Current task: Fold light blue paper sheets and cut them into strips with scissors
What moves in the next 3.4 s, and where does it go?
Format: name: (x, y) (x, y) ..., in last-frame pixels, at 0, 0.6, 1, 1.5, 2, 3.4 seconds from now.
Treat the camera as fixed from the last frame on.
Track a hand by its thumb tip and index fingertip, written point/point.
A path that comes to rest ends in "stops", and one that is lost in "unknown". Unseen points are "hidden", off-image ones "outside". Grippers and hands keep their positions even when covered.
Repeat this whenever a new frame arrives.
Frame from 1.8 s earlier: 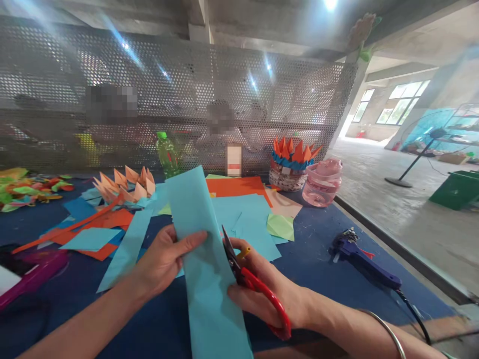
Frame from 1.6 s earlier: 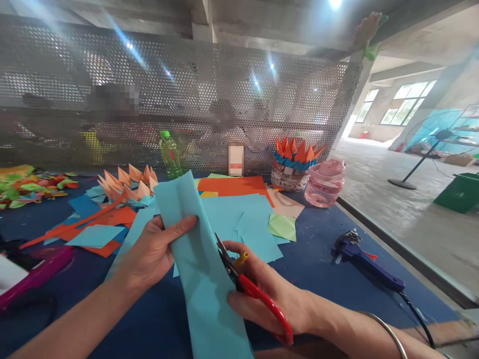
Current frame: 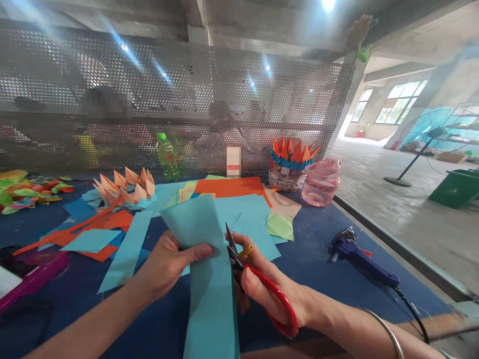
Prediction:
folded light blue paper strip: (208, 277) (211, 280) (206, 284) (211, 285) (208, 288) (212, 293)
left hand: (213, 247)/(216, 233) (216, 248)/(219, 238) (206, 228)/(205, 225) (206, 231)/(207, 228) (210, 234)/(211, 227) (218, 246)/(221, 240)
right hand: (245, 278)/(223, 242) (229, 293)/(220, 245) (223, 292)/(216, 249) (234, 280)/(219, 254) (236, 277)/(222, 252) (241, 275)/(225, 246)

